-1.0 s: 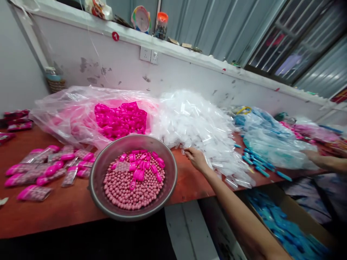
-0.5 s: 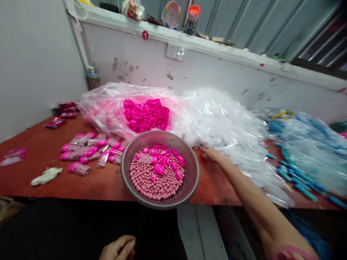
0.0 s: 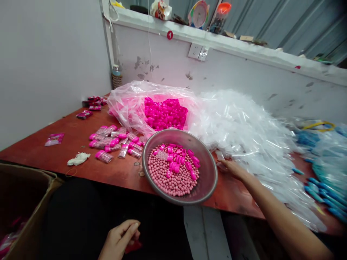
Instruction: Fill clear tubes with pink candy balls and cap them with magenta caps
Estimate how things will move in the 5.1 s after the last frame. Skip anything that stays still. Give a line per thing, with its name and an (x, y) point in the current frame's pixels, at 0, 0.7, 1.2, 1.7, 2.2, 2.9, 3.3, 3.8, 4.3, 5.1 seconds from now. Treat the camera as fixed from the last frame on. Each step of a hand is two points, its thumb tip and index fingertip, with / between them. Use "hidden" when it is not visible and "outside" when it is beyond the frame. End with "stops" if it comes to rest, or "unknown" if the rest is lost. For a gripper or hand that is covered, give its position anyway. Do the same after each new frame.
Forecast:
clear plastic tube: (220, 156) (199, 159) (171, 162) (175, 164) (172, 160) (167, 151) (167, 152) (169, 156) (170, 161) (167, 159)
left hand: (138, 222)/(141, 226) (152, 166)/(154, 164) (171, 167)/(177, 159) (176, 169)/(175, 169) (175, 165)/(176, 165) (168, 153)/(170, 150) (168, 152)/(169, 151) (172, 153)/(174, 152) (172, 161)/(177, 158) (170, 160)/(176, 159)
right hand: (221, 164)/(219, 162) (171, 180)/(167, 179) (175, 170)/(172, 158) (179, 170)/(178, 165) (179, 167)/(179, 165) (176, 169)/(177, 172) (178, 172)/(179, 173) (177, 157)/(174, 155) (179, 159)/(176, 156) (175, 160)/(172, 157)

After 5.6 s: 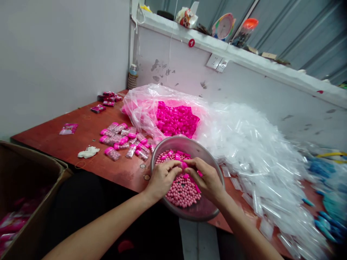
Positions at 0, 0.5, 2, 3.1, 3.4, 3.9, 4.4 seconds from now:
magenta cap: (184, 165) (185, 157) hidden hidden hidden hidden hidden
clear plastic tube: hidden hidden (172, 165) (177, 165) (183, 168) (185, 165) (187, 169)
left hand: (180, 168)/(185, 167) (176, 157)/(177, 154) (159, 155)/(162, 147) (177, 167)/(182, 158) (183, 167)/(186, 159) (188, 167)/(186, 161) (189, 169)/(190, 167)
right hand: (187, 168)/(182, 165) (197, 168)/(193, 158) (170, 165)/(169, 160) (181, 173)/(177, 160) (190, 173)/(187, 163) (201, 180)/(199, 181) (192, 173)/(194, 173)

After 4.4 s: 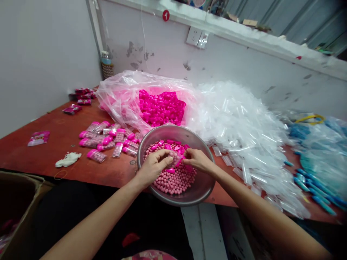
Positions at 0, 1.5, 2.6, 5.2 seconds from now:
clear plastic tube: (174, 158) hidden (169, 164) hidden
magenta cap: (181, 158) (179, 169) (177, 161) hidden
left hand: (176, 158)/(177, 155) (175, 170)/(181, 170) (170, 160)/(176, 156) (163, 158)/(168, 157)
right hand: (183, 160)/(186, 159) (181, 174)/(180, 173) (178, 156)/(172, 159) (187, 173)/(183, 174)

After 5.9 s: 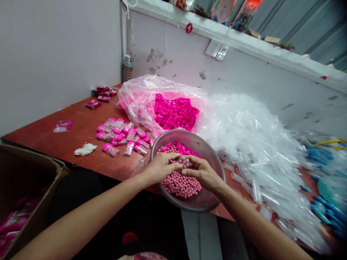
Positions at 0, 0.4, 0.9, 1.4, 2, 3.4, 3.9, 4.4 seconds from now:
clear plastic tube: (184, 162) (185, 165) (178, 156) (176, 154) (181, 157) hidden (181, 167) (180, 168)
magenta cap: hidden hidden hidden (193, 153) (190, 158) (188, 165) (193, 166) (189, 166)
left hand: (181, 165)/(187, 160) (184, 167)/(187, 162) (182, 155)/(183, 151) (183, 154)/(182, 152) (184, 157)/(184, 155) (185, 166)/(190, 164) (187, 165)/(192, 159) (183, 165)/(189, 161)
right hand: (182, 173)/(180, 162) (190, 170)/(186, 162) (194, 169)/(193, 168) (191, 158)/(193, 155) (194, 158)/(190, 146) (192, 172)/(185, 161) (202, 164)/(195, 157) (190, 162)/(184, 162)

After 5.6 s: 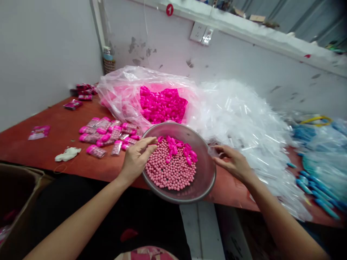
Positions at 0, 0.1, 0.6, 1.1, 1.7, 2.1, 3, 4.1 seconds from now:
clear plastic tube: (213, 152) (202, 158) (187, 158) (168, 158) (161, 149) (160, 149) (165, 153) (167, 159)
left hand: (156, 146)/(156, 138) (156, 147)/(156, 139) (150, 152)/(153, 144) (164, 160)/(171, 152) (165, 150)/(165, 146) (162, 148)/(164, 144) (167, 150)/(167, 148) (168, 159)/(172, 153)
right hand: (212, 158)/(210, 150) (203, 164)/(198, 154) (165, 174)/(163, 172) (170, 167)/(166, 154) (178, 156)/(175, 158) (169, 157)/(168, 156) (178, 154)/(175, 149) (177, 163)/(170, 152)

